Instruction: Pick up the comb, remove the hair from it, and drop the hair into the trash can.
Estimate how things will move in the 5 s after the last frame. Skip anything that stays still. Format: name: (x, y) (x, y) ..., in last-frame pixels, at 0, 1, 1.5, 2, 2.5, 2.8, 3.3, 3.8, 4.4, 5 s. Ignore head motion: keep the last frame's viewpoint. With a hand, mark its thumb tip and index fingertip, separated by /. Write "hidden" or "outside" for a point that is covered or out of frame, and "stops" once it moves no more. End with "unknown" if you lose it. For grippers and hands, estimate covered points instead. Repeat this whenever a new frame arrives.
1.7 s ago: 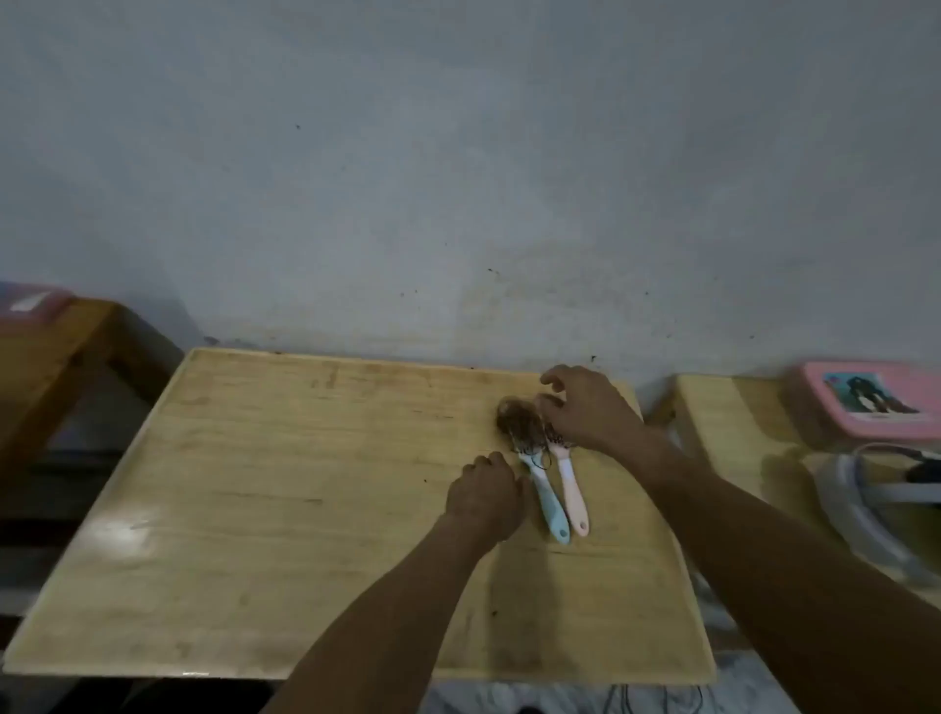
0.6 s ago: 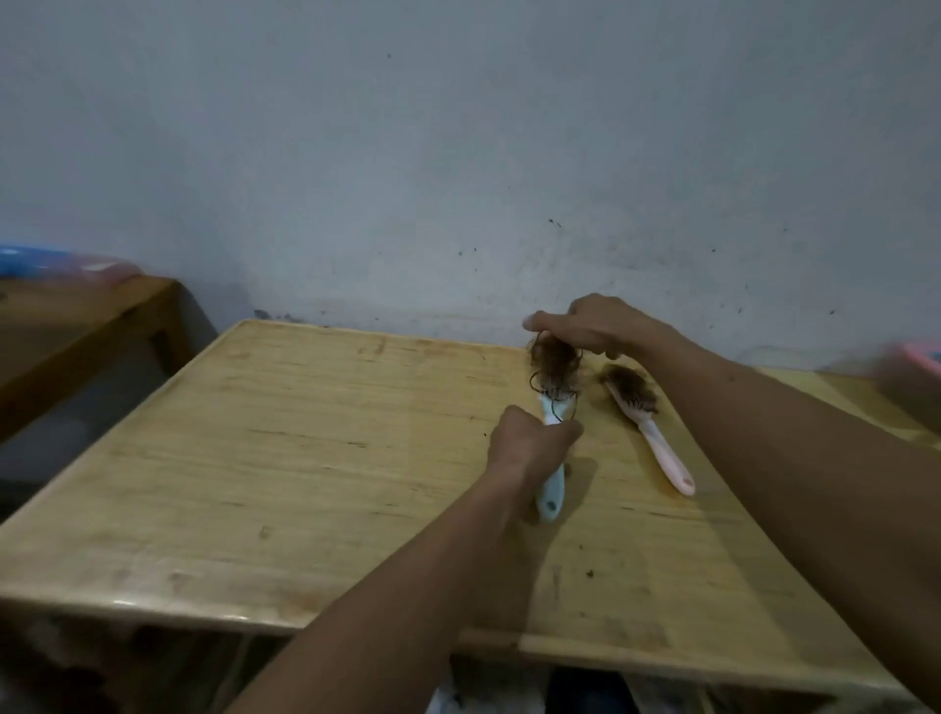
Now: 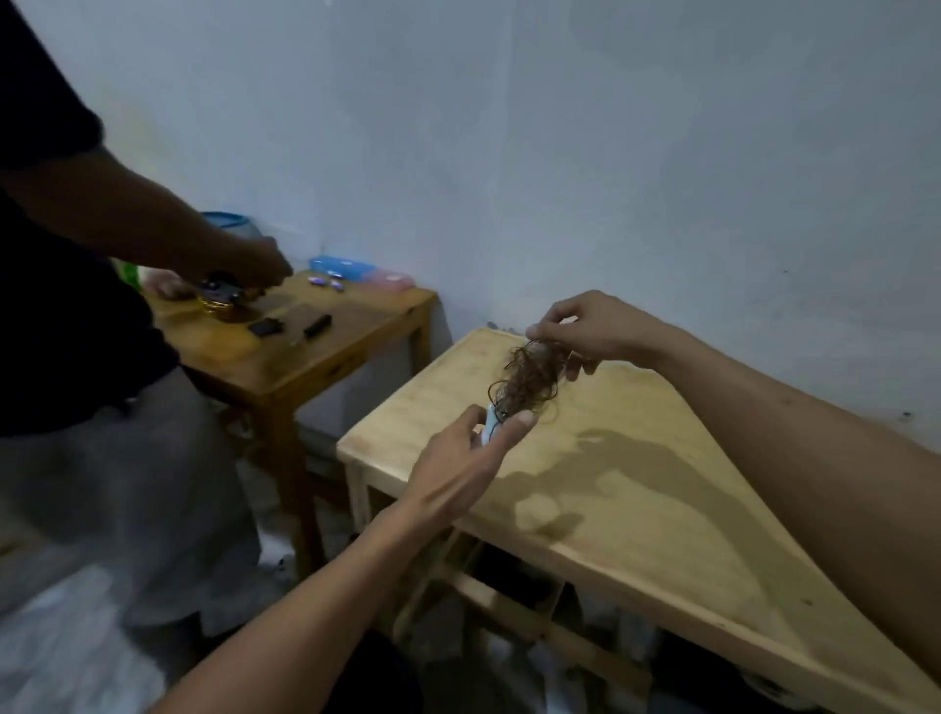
light blue hairbrush: (507, 405) (189, 711) outside outside outside outside outside (172, 704) (161, 690) (151, 679)
clump of brown hair: (528, 378) (250, 662) outside (237, 692) (225, 677) (255, 679) (263, 673) (249, 690) (243, 699) (256, 708)
left hand: (527, 410)/(512, 430) outside outside outside outside (186, 713)/outside outside (207, 693)/outside (180, 696)/outside (164, 684)/outside
right hand: (527, 331)/(541, 347) (284, 581)/(275, 579) (361, 578)/(352, 577) (278, 679)/(272, 631) (349, 608)/(345, 615) (299, 644)/(305, 594) (338, 627)/(337, 631) (263, 662)/(262, 659) (274, 690)/(267, 610) (323, 699)/(305, 653)

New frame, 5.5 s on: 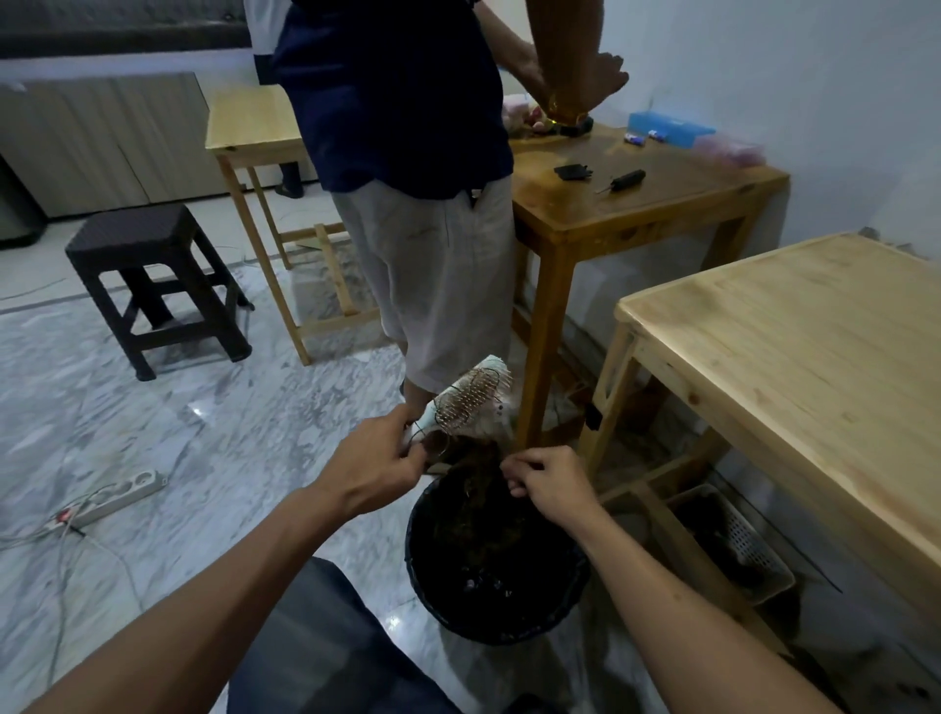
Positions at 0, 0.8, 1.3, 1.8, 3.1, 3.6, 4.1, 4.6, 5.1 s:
light blue hairbrush: (434, 418) (437, 420) (415, 398) (422, 397) (430, 424) (410, 411) (437, 420) (427, 408) (435, 437)
left hand: (424, 442)/(417, 434) (420, 422)/(412, 445) (400, 409)/(392, 435) (404, 409)/(395, 431) (415, 434)/(397, 449) (393, 426)/(379, 443) (421, 430)/(408, 444) (412, 420)/(398, 437) (410, 456)/(415, 454)
right hand: (506, 462)/(501, 464) (490, 451)/(490, 451) (523, 508)/(512, 480) (497, 437)/(493, 440) (480, 447)/(498, 394) (527, 464)/(522, 469) (478, 429)/(474, 430) (482, 482)/(485, 427) (508, 463)/(503, 467)

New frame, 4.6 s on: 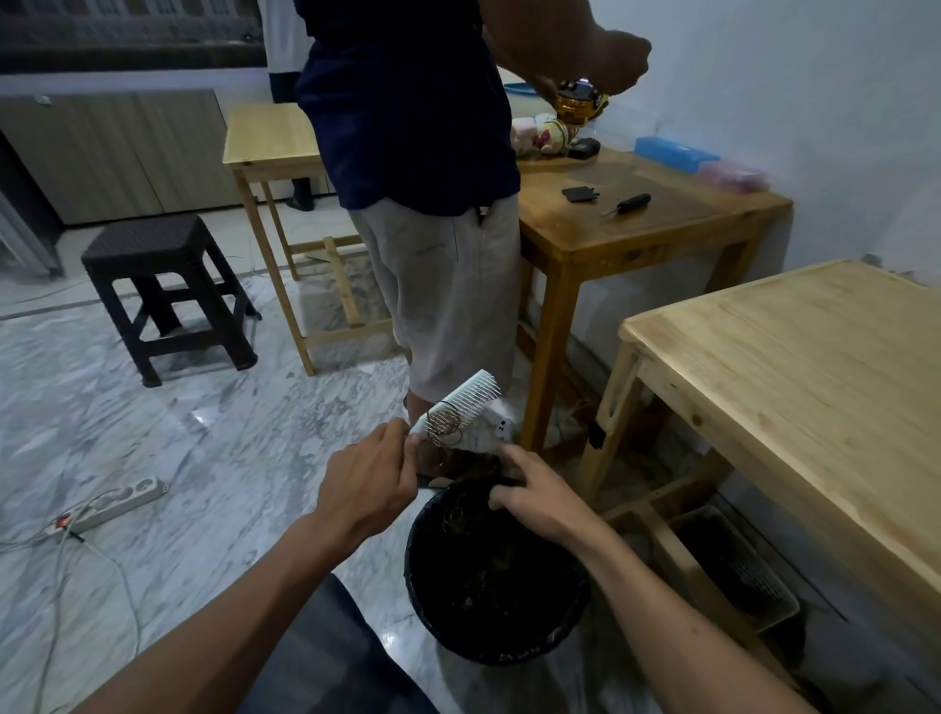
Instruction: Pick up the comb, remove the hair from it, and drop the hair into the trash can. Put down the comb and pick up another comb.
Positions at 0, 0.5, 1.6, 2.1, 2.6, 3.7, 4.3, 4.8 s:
light blue hairbrush: (432, 423) (439, 451) (440, 428) (452, 441) (448, 428) (675, 269) outside outside
left hand: (417, 434)/(403, 450) (415, 470)/(419, 468) (419, 470)/(426, 460) (432, 479)/(443, 447) (429, 462)/(442, 444) (657, 329)/(650, 284) outside/(921, 333) outside
right hand: (485, 498)/(489, 443) (511, 479)/(506, 484) (526, 503)/(517, 504) (482, 446)/(482, 450) (512, 472)/(504, 453) (736, 207)/(751, 191) outside outside

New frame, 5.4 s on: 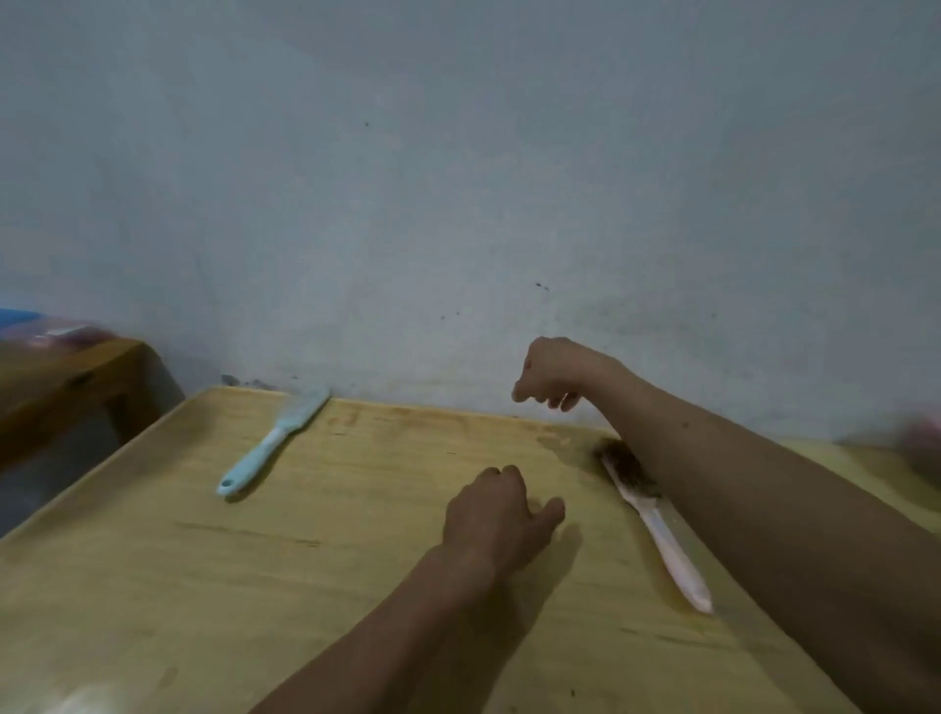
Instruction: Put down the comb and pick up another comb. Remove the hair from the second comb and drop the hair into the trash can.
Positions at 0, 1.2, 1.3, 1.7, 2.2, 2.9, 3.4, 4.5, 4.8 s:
pink hairbrush: (651, 518) (406, 503) (319, 536) outside hidden hidden hidden hidden outside
clump of brown hair: (626, 467) (416, 442) (333, 469) outside hidden hidden hidden hidden hidden
left hand: (564, 495)/(520, 500) (421, 462)/(438, 510) (330, 482)/(366, 543) outside outside unknown
right hand: (516, 394)/(535, 395) (405, 381)/(436, 410) (350, 391)/(380, 420) outside/(1, 616) outside outside outside outside outside

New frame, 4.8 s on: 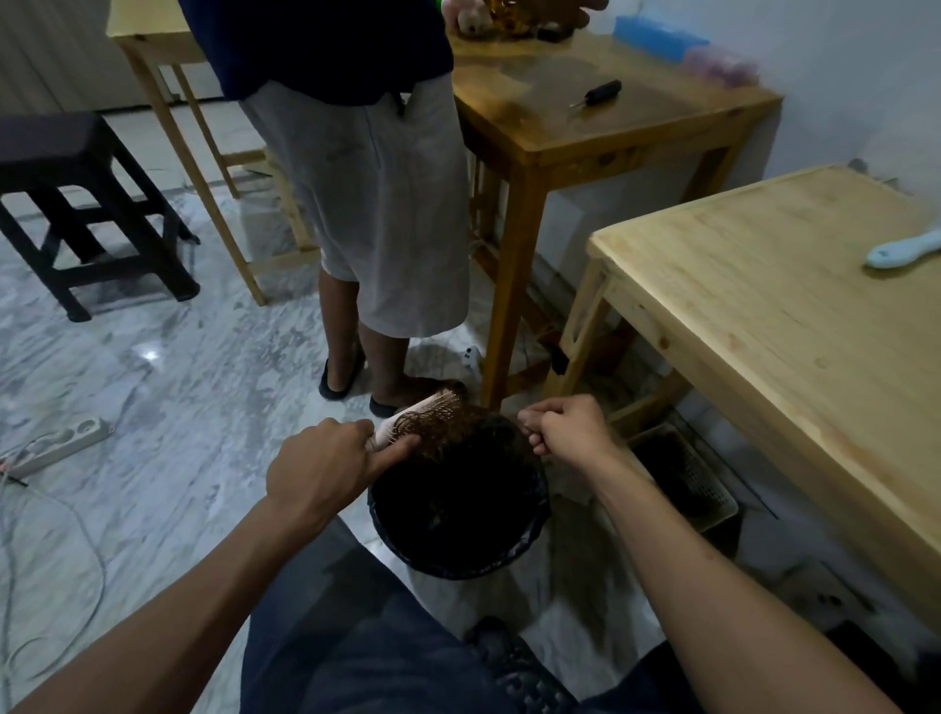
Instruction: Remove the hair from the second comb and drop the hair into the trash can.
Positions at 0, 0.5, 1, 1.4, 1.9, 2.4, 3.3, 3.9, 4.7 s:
pink hairbrush: (394, 427) (367, 412) (367, 398) (376, 387) (384, 373) (410, 400) (416, 394) (393, 370) (344, 373)
clump of brown hair: (445, 427) (430, 419) (445, 415) (458, 424) (472, 460) (431, 533) stops
left hand: (415, 439)/(360, 455) (390, 421)/(333, 450) (391, 404)/(336, 436) (397, 396)/(351, 429) (409, 376)/(359, 408) (421, 422)/(383, 417) (401, 428)/(399, 418) (386, 406)/(386, 394) (355, 396)/(356, 406)
right hand: (526, 413)/(520, 419) (523, 430)/(513, 417) (494, 415)/(493, 418) (504, 429)/(499, 396) (487, 434)/(489, 436) (448, 423)/(451, 403) (441, 414)/(440, 412) (473, 423)/(472, 390) (485, 417)/(479, 424)

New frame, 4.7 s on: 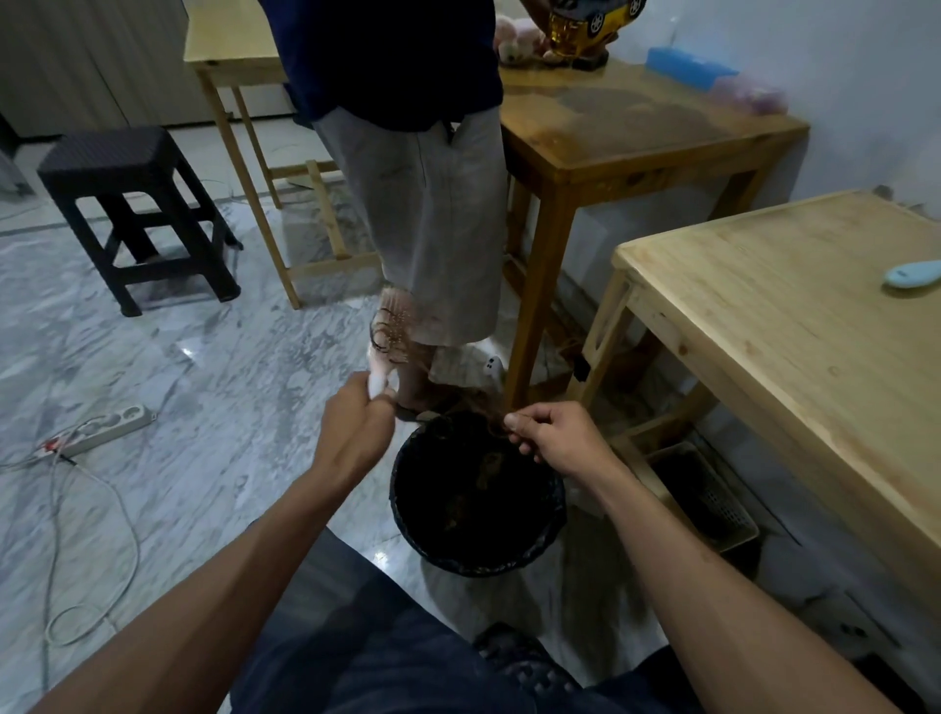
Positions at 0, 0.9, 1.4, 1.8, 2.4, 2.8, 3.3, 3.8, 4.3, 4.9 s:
pink hairbrush: (382, 364) (411, 363) (435, 374) (435, 387) (407, 365) (433, 385) (414, 372) (420, 369) (427, 379) (410, 363)
left hand: (391, 384)/(391, 394) (412, 393)/(410, 388) (430, 397)/(438, 381) (412, 383)/(415, 392) (394, 379)/(399, 389) (419, 396)/(421, 405) (402, 386)/(402, 398) (408, 380)/(407, 390) (412, 391)/(408, 403) (398, 378)/(395, 388)
right hand: (508, 413)/(503, 420) (497, 419)/(500, 428) (470, 435)/(472, 386) (493, 413)/(489, 416) (521, 431)/(512, 423) (502, 371)/(499, 375) (513, 417)/(514, 399) (487, 401)/(483, 410) (462, 384)/(480, 359) (498, 428)/(489, 397)

